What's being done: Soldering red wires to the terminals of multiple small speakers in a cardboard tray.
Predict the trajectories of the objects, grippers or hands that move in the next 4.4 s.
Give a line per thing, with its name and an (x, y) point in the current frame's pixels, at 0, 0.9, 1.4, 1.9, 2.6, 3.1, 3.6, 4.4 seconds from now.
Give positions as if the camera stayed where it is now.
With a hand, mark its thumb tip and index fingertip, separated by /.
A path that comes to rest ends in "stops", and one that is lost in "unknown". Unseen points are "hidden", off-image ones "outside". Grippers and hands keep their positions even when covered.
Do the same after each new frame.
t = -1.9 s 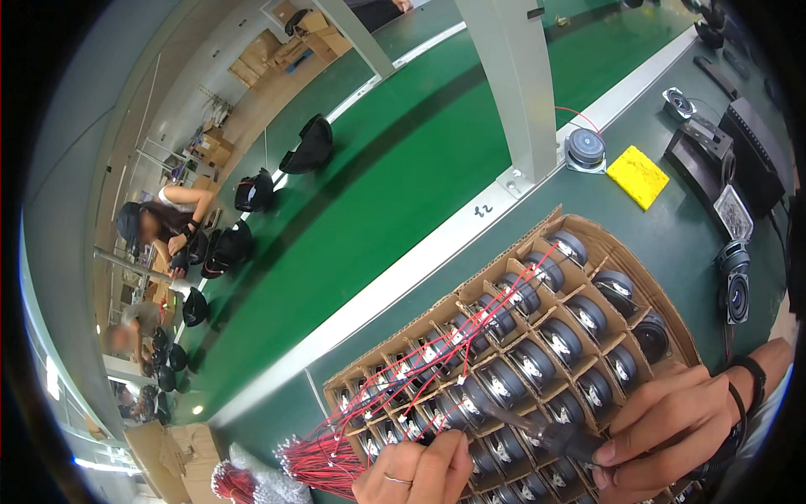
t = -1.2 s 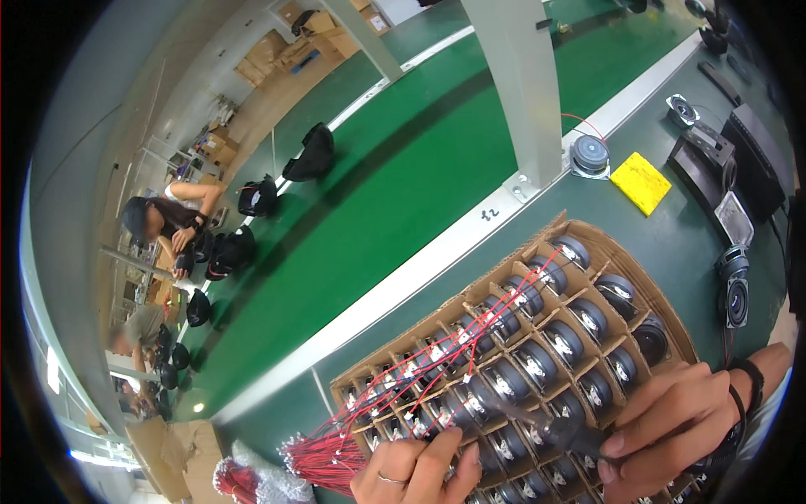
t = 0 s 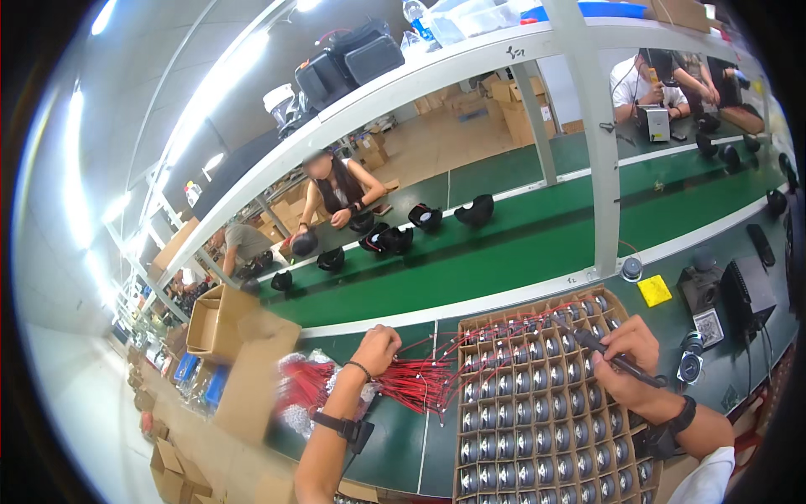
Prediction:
black soldering iron: (597, 345) (606, 352) (605, 351) (605, 351) (607, 351) (603, 341) (607, 346) (613, 340)
red and black wire lead: (408, 346) (364, 323) hidden hidden (326, 387) (393, 459) (413, 449) (417, 447)
left hand: (399, 345)/(397, 343) (352, 331)/(349, 329) (351, 351)/(352, 344) (352, 371)/(351, 368) (316, 393)/(316, 390) (374, 459)/(369, 448) (411, 461)/(409, 455) (413, 464)/(413, 457)
right hand: (596, 356)/(608, 356) (596, 354)/(609, 352) (596, 353)/(608, 352) (596, 353)/(608, 352) (600, 352)/(612, 351) (604, 347)/(616, 345) (601, 351)/(612, 348) (609, 347)/(621, 342)

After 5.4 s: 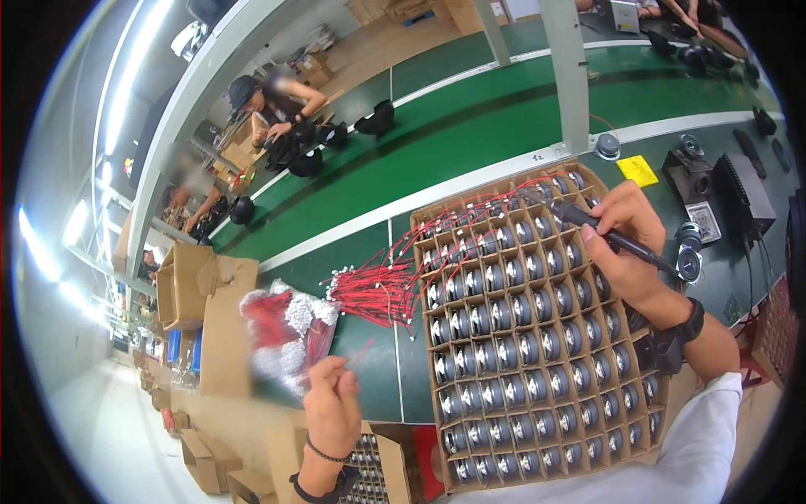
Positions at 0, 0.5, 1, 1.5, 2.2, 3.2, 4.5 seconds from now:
black soldering iron: (589, 223) (585, 224) (579, 220) (574, 233) (574, 247) (567, 250) (564, 252)
red and black wire lead: (351, 359) (482, 293) (490, 244) (498, 239) (501, 244) stops
left hand: (343, 372)/(337, 365) (471, 302)/(468, 291) (485, 249)/(485, 241) (496, 248)/(496, 233) (496, 251)/(496, 241) (494, 249)/(498, 240) (493, 258)/(498, 241)
right hand: (587, 230)/(601, 227) (581, 233)/(597, 231) (581, 238)/(598, 233) (577, 256)/(604, 240) (570, 265)/(601, 256) (565, 266)/(591, 261) (562, 268)/(584, 266)

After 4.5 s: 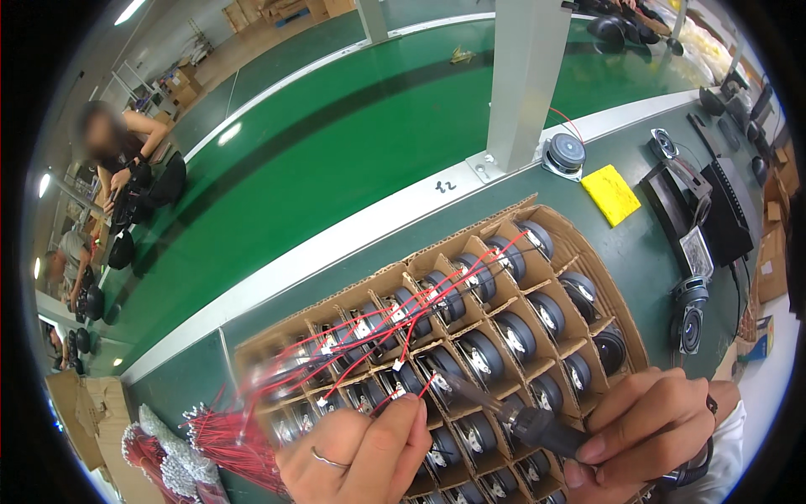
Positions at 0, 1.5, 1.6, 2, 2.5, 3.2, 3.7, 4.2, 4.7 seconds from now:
left hand: (401, 412)/(407, 402) (415, 406)/(420, 401) (415, 406)/(420, 401) (405, 414)/(409, 403) (420, 406)/(422, 400) stops
right hand: (555, 471)/(601, 475) (550, 476)/(607, 472) (550, 476)/(607, 472) (593, 475)/(591, 465) (586, 474)/(594, 462) (553, 465)/(610, 468) stops

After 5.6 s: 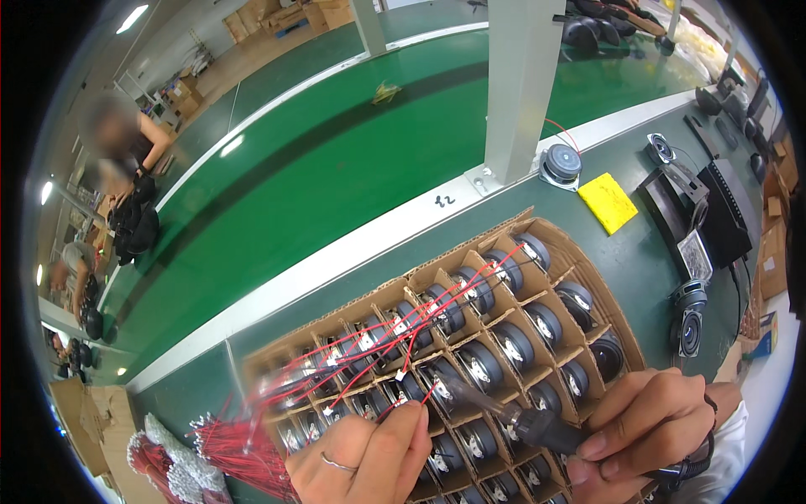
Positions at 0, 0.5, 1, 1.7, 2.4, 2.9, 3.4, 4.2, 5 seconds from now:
black soldering iron: (552, 433) (561, 436) (561, 434) (564, 430) (575, 415) (580, 416) (576, 416) (575, 417) (564, 435)
red and black wire lead: (423, 402) (424, 403) (422, 402) (424, 402) (404, 432) (410, 437) (410, 433) (406, 420) (416, 410)
left hand: (407, 420)/(409, 410) (416, 414)/(419, 412) (416, 414)/(417, 413) (417, 417)/(417, 414) (408, 460)/(409, 445) (399, 453)/(412, 446) (396, 448)/(407, 439) (404, 449)/(417, 431) (413, 430)/(425, 422)
right hand: (559, 459)/(617, 466) (565, 466)/(617, 468) (557, 463)/(606, 470) (574, 461)/(621, 465) (580, 455)/(632, 450) (577, 452)/(638, 449) (577, 454)/(634, 455) (577, 452)/(634, 455) (566, 470)/(619, 473)

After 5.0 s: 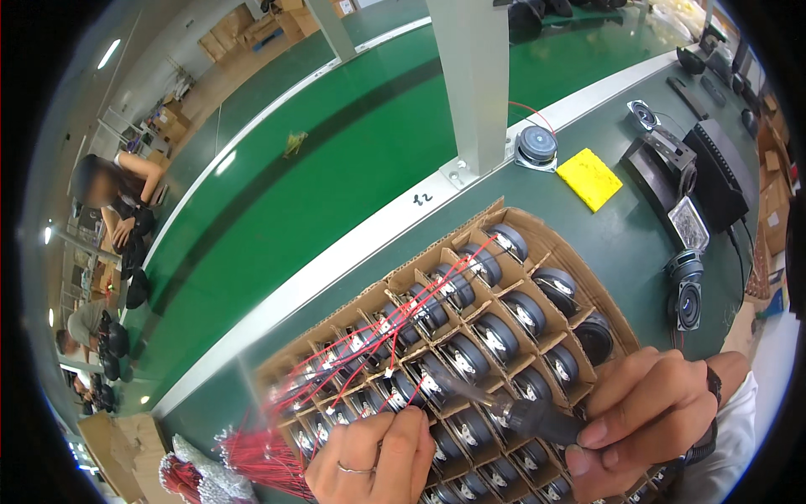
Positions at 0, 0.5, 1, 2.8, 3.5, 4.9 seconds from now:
black soldering iron: (548, 423) (550, 438) (548, 442) stops
right hand: (552, 458)/(606, 461) (551, 471)/(599, 477) (548, 471)/(594, 475) (545, 482)/(596, 482) (545, 477)/(592, 480) (551, 472)/(593, 479)

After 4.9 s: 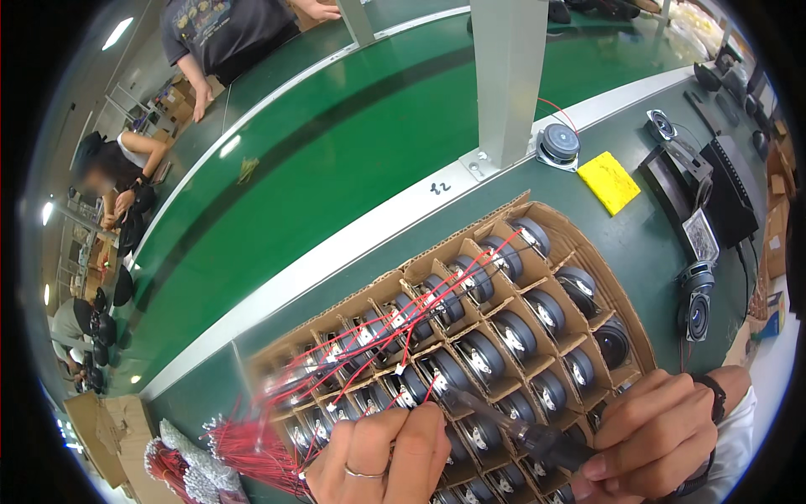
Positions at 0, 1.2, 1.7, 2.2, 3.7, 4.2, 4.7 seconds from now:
right hand: (565, 479)/(608, 486) (568, 479)/(609, 485) (566, 478)/(606, 488) (567, 479)/(611, 487) (596, 467)/(579, 465) (563, 479)/(611, 487) (566, 479)/(610, 484)

